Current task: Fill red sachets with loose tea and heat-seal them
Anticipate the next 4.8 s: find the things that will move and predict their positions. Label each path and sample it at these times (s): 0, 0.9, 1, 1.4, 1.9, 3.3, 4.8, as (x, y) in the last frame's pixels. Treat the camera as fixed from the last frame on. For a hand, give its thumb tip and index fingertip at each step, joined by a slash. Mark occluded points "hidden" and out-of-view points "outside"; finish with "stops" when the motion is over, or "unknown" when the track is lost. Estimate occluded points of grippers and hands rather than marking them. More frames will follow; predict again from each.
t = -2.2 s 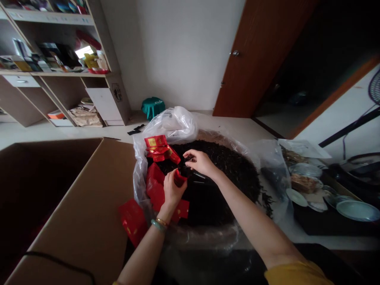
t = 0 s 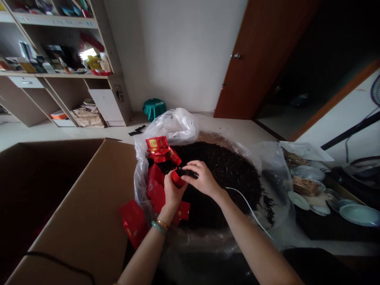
red foil tea sachet: (177, 179) (183, 189) (183, 188) (184, 189) (183, 187) (184, 189) (185, 192)
black handheld heat sealer: (189, 173) hidden hidden hidden hidden (198, 183) (186, 176)
left hand: (185, 180)/(174, 171) (182, 176)/(180, 177) (182, 176)/(181, 175) (183, 177)/(183, 178) (180, 176)/(179, 177) (189, 182)/(189, 179) (190, 183)/(190, 180)
right hand: (183, 174)/(183, 167) (186, 181)/(186, 184) (187, 183)/(188, 186) (186, 180)/(186, 182) (185, 177)/(183, 175) (190, 172)/(188, 171) (187, 184)/(183, 175)

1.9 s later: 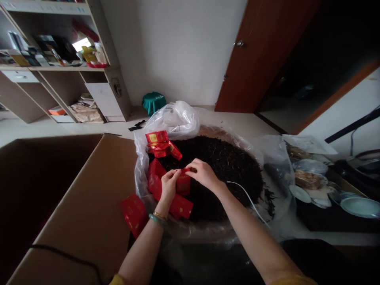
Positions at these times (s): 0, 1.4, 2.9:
black handheld heat sealer: hidden (198, 178) (187, 171)
left hand: (180, 171)/(180, 172) (190, 177)/(189, 174) (191, 178)/(190, 175)

